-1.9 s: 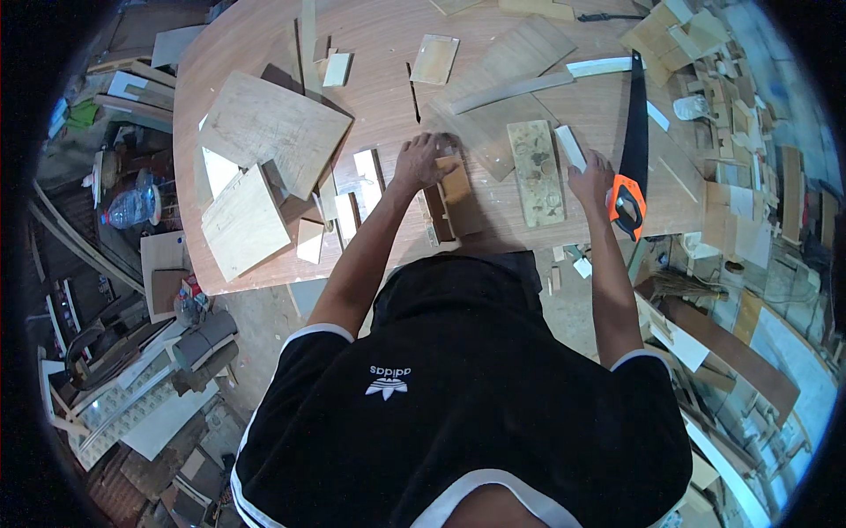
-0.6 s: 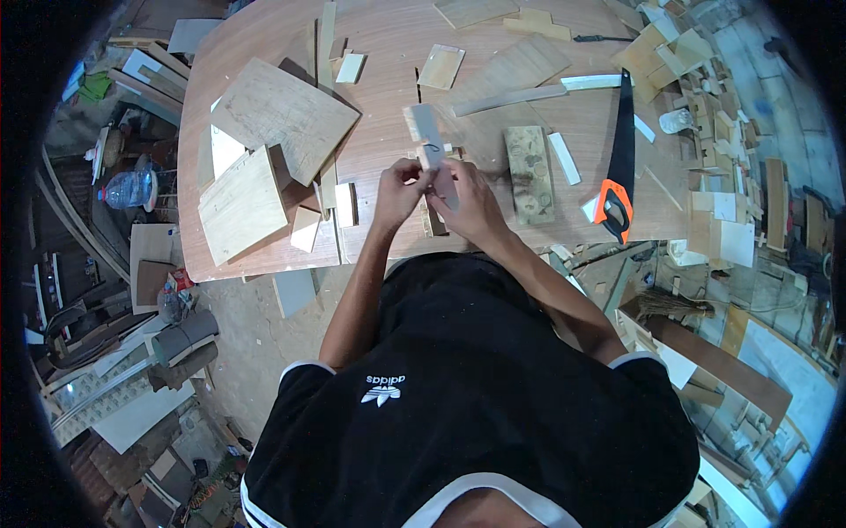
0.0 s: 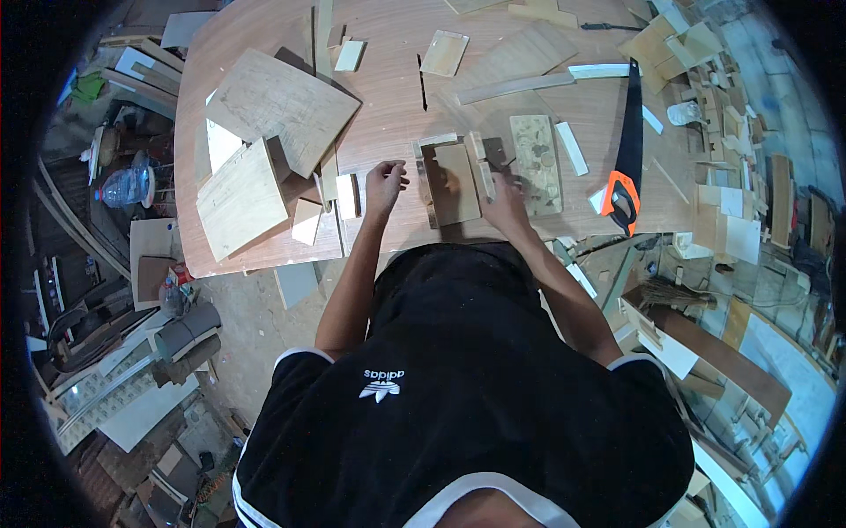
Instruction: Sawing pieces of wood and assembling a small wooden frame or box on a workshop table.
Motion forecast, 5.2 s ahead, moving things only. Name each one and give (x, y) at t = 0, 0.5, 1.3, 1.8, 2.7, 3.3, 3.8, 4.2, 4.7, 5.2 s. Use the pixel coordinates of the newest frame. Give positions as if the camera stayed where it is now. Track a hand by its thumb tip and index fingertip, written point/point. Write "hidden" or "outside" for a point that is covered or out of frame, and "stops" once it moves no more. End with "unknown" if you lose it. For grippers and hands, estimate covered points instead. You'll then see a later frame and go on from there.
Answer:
short white-faced wooden end piece: (598, 201) (598, 201) (598, 201) (598, 201) (596, 201) (610, 192) (495, 206) (463, 212) (461, 220) (453, 221)
left hand: (401, 164)/(405, 163) (419, 179)/(417, 178) (344, 197)/(335, 196) (357, 210)/(342, 205) (360, 207)/(345, 200) (358, 205)/(349, 198) (404, 212)/(404, 204) (431, 235)/(424, 209) (432, 236)/(426, 213) (434, 229)/(431, 222)
right hand: (487, 199)/(495, 174) (475, 195)/(483, 179) (473, 195)/(481, 176) (473, 195)/(481, 177) (586, 203)/(600, 185) (591, 191)/(613, 186) (487, 211)/(494, 191) (458, 217)/(464, 201) (470, 222)/(466, 212) (464, 221)/(457, 211)

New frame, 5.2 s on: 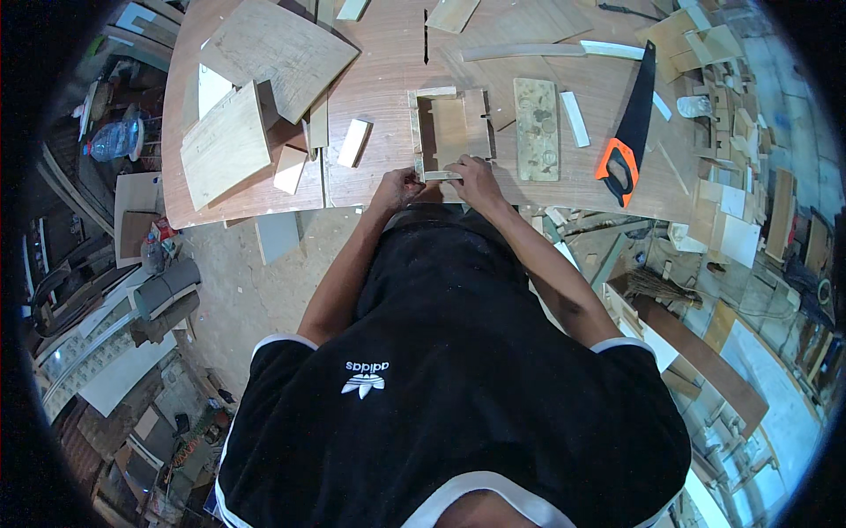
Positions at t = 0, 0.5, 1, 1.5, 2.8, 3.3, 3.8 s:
left hand: (422, 186)/(419, 178) (424, 185)/(416, 182) (421, 186)/(415, 181) (430, 193)/(412, 153) (433, 183)/(437, 168) stops
right hand: (453, 179)/(447, 169) (452, 179)/(447, 169) (453, 181)/(447, 170) (454, 182)/(449, 164) (462, 164)/(475, 150) stops

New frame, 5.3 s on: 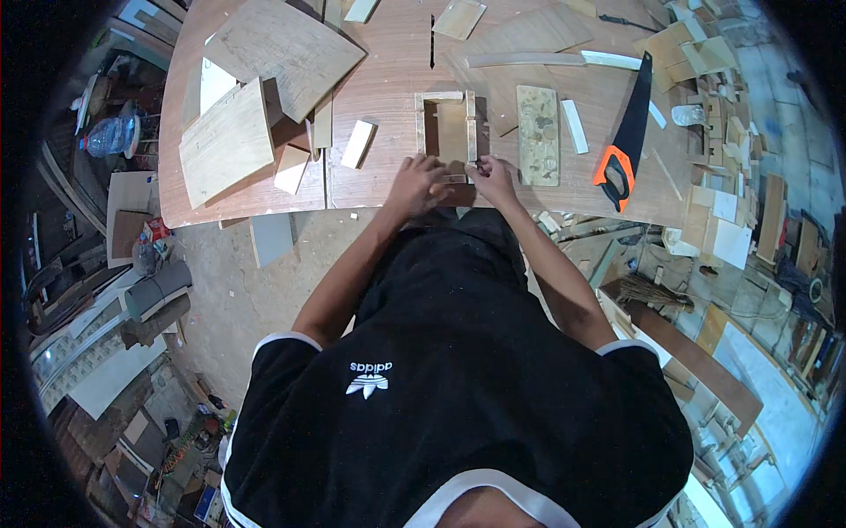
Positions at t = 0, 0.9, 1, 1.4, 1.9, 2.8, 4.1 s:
long notched wooden side piece: (471, 128) (484, 125) (484, 125) (484, 125) (484, 125) (484, 125) (488, 131)
short white-faced wooden end piece: (453, 178) (450, 139) (451, 140) (451, 146) (456, 160) (444, 179) (446, 179)
left hand: (444, 182)/(442, 167) (446, 142)/(446, 144) (447, 142)/(445, 145) (450, 151)/(442, 154) (424, 137)/(423, 138) (420, 180)/(416, 180) (412, 161)/(407, 160)
right hand: (467, 166)/(477, 162) (480, 161)/(474, 157) (478, 160)/(472, 154) (480, 159)/(475, 155) (475, 169)/(479, 158) (461, 182)/(457, 174) (475, 156)/(493, 153)

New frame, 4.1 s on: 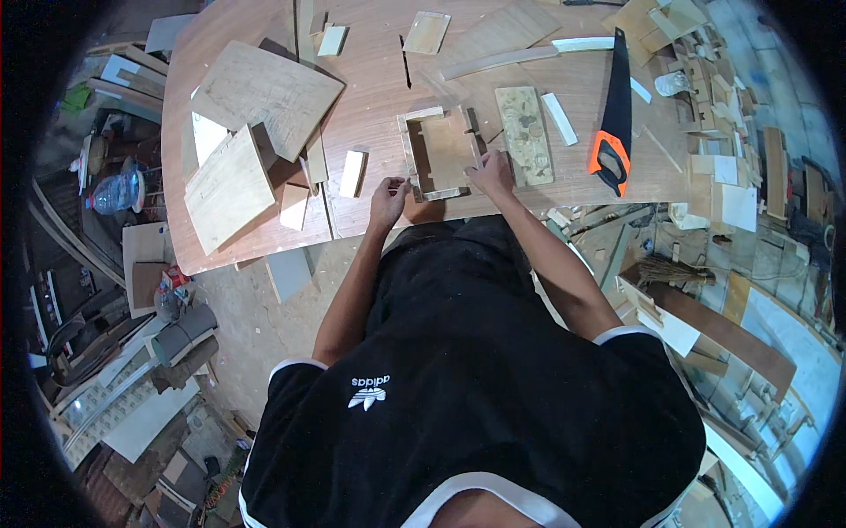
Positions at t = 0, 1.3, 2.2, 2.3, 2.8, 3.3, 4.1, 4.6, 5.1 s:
long notched wooden side piece: (471, 141) (454, 143) (455, 143) (456, 141) (465, 143) (454, 143) stops
right hand: (467, 167)/(484, 160) (446, 167)/(464, 164) (447, 164)/(463, 164) (452, 158)/(465, 162) (470, 168)/(473, 167) (454, 165)/(465, 163) (453, 163)/(462, 163) (451, 157)/(461, 146) (451, 162)/(454, 149)

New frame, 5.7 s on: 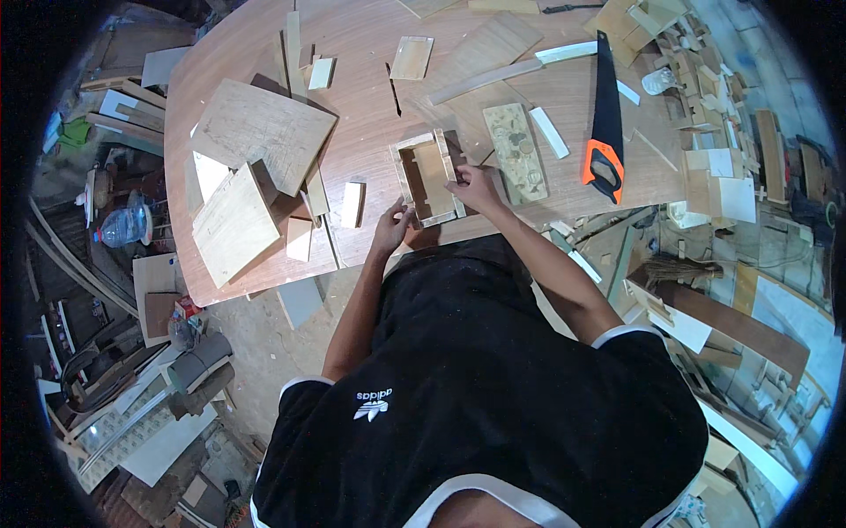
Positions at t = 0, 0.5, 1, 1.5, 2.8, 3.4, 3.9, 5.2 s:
long notched wooden side piece: (448, 166) (451, 167) (476, 165) (485, 172) (568, 137) (615, 170) (605, 190) (584, 199)
hand saw with orange handle: (605, 120) (605, 120) (605, 120) (605, 120) (599, 116) (622, 150) (655, 265) (638, 251)
left hand: (412, 208)/(410, 214) (407, 204)/(405, 199) (393, 180)/(394, 172) (458, 133)/(448, 110) (565, 152)/(551, 117) (598, 181)/(619, 144) (590, 210)/(614, 219) (601, 209)/(621, 205)
right hand: (448, 184)/(457, 171) (446, 184)/(463, 169) (484, 172)/(476, 170) (501, 181)/(489, 175) (583, 187)/(590, 169) (610, 191)/(607, 199) (615, 304)/(601, 318) (629, 243)/(628, 247)

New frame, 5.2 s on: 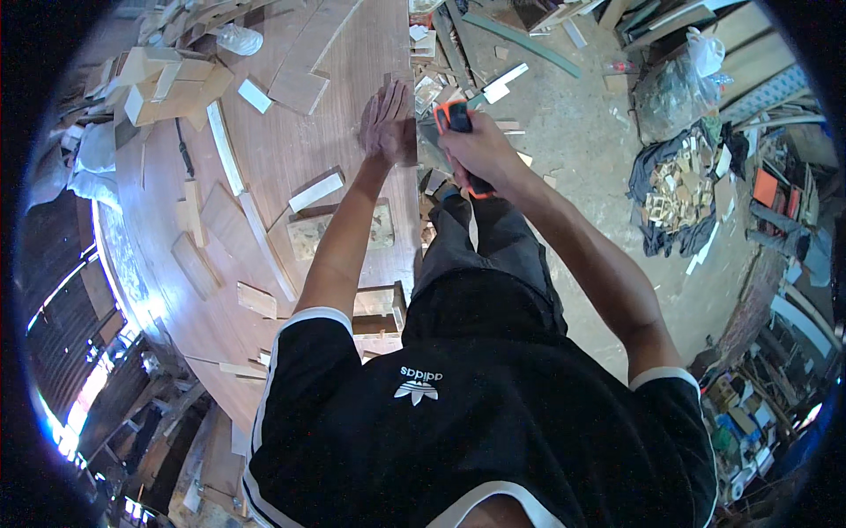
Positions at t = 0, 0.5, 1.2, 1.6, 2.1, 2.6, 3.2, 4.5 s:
long notched wooden side piece: (397, 140) (383, 134) (380, 133) (382, 135) (388, 131) (382, 132) (336, 130) (258, 253)
hand saw with orange handle: (453, 125) (424, 118) (415, 124) (422, 129) (428, 121) (423, 119) (436, 147) (342, 162)
left hand: (411, 116)/(407, 88) (413, 138)/(405, 116) (415, 120)/(410, 89) (413, 116)/(407, 84) (422, 116)/(409, 83) (419, 127)/(408, 88) (426, 114)/(417, 89) (247, 276)/(239, 242)
right hand: (440, 140)/(446, 140) (398, 113)/(406, 115) (391, 119)/(399, 119) (400, 124)/(408, 125) (406, 114)/(414, 113) (401, 114)/(407, 113) (479, 168)/(479, 158) (481, 188)/(433, 186)

